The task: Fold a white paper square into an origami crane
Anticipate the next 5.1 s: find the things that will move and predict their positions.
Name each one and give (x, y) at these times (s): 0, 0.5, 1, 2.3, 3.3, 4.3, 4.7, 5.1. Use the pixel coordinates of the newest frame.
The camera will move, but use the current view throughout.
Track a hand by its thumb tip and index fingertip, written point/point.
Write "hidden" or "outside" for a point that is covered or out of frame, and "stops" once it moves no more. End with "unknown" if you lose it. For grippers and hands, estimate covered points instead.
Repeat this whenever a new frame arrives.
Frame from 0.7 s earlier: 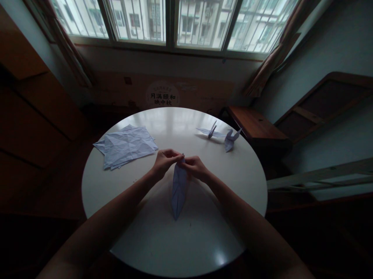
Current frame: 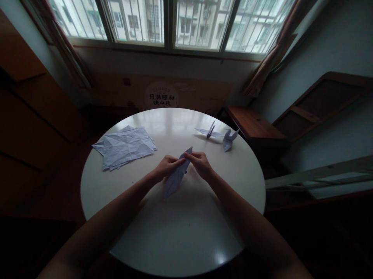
left hand: (187, 160)/(185, 169) (189, 168)/(186, 170) (189, 168)/(186, 172) (188, 163)/(185, 173) (186, 159)/(185, 175) stops
right hand: (185, 154)/(183, 161) (185, 154)/(184, 160) (187, 151)/(184, 157) (187, 152)/(179, 155) (187, 157)/(182, 157) (186, 152)/(185, 150) (185, 153)/(185, 154) (185, 154)/(183, 151)

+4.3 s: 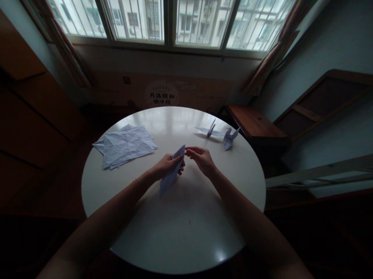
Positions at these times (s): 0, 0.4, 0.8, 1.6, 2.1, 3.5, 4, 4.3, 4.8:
partly folded white paper crane: (173, 170) (174, 172) (173, 173) (173, 173) (175, 175) (178, 179) (178, 171) (179, 173) (181, 168)
left hand: (186, 155)/(184, 166) (187, 158)/(186, 170) (186, 157)/(186, 170) (185, 155)/(182, 155) (186, 157)/(180, 158) (187, 162)/(179, 159) (181, 152)/(173, 153) (180, 153)/(172, 153) (179, 150)/(169, 152)
right hand: (186, 150)/(185, 149) (185, 152)/(185, 153) (185, 152)/(183, 150) (185, 153)/(184, 149) (185, 153)/(185, 152) (185, 153)/(186, 155) (178, 160)/(182, 165) (178, 160)/(182, 166) (173, 169)/(180, 170)

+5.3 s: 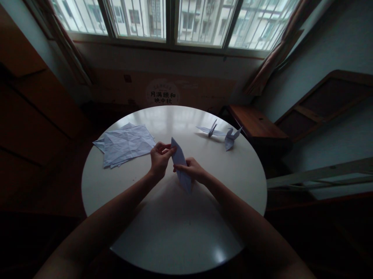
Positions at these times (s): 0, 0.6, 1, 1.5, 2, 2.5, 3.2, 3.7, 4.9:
left hand: (178, 148)/(168, 150) (179, 149)/(169, 150) (178, 148)/(169, 149) (178, 148)/(170, 148) (179, 150)/(171, 149) (180, 149)/(171, 149) (181, 151)/(172, 150) (180, 150)/(172, 150) (187, 156)/(184, 150)
right hand: (173, 167)/(175, 171) (174, 167)/(175, 173) (177, 161)/(174, 171) (177, 160)/(175, 171) (177, 163)/(175, 171) (178, 158)/(176, 168) (180, 157)/(184, 167) (178, 163)/(185, 170) (189, 149)/(192, 160)

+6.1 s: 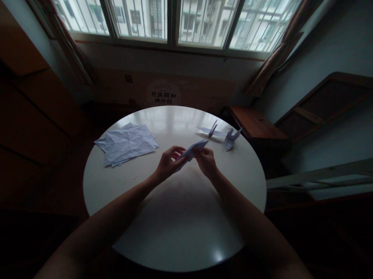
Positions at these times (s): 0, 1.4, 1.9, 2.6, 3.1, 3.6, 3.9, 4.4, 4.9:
partly folded white paper crane: (190, 153) (182, 168) (181, 163) (184, 161) (184, 165) stops
left hand: (189, 156)/(186, 154) (192, 162)/(187, 169) (186, 153)/(185, 161) (185, 152)/(184, 160) (184, 151)/(183, 159) stops
right hand: (193, 148)/(193, 153) (195, 144)/(188, 151) (186, 151)/(188, 158) (188, 150)/(189, 158) (185, 155)/(188, 161) stops

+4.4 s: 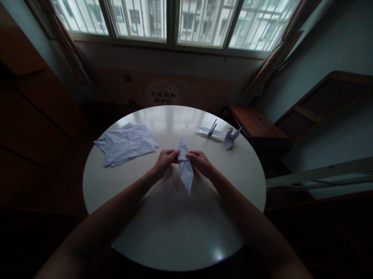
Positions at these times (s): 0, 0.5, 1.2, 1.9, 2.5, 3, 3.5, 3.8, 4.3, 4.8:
partly folded white paper crane: (185, 166) (185, 166) (188, 161) (188, 157) (188, 155) (185, 155) (183, 155) (183, 156) (181, 163) (181, 166)
left hand: (183, 150)/(180, 158) (182, 150)/(180, 157) (184, 152)/(182, 158) (185, 155)/(183, 155) (186, 155)/(180, 148) (186, 155)/(182, 155) (183, 150)/(177, 144) (184, 151)/(178, 143) (184, 151)/(181, 149) (182, 150)/(178, 152)
right hand: (185, 155)/(188, 160) (184, 155)/(189, 161) (185, 154)/(186, 160) (187, 150)/(185, 154) (187, 149)/(186, 152) (187, 150)/(185, 150) (185, 152)/(188, 151) (188, 148)/(190, 143) (188, 150)/(190, 153) (187, 153)/(189, 157)

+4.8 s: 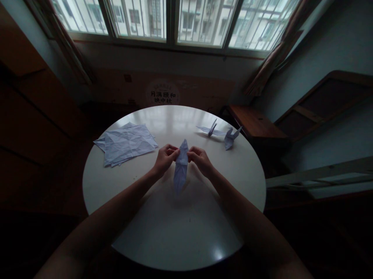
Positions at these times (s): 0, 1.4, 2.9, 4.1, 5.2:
partly folded white paper crane: (181, 166) (177, 163) (176, 157) stops
left hand: (182, 150)/(178, 152) (184, 152)/(183, 149) (183, 158)/(186, 152) stops
right hand: (186, 153)/(189, 156) (187, 149)/(188, 158) (189, 148)/(188, 154) (185, 151)/(186, 157) (187, 151)/(186, 149)

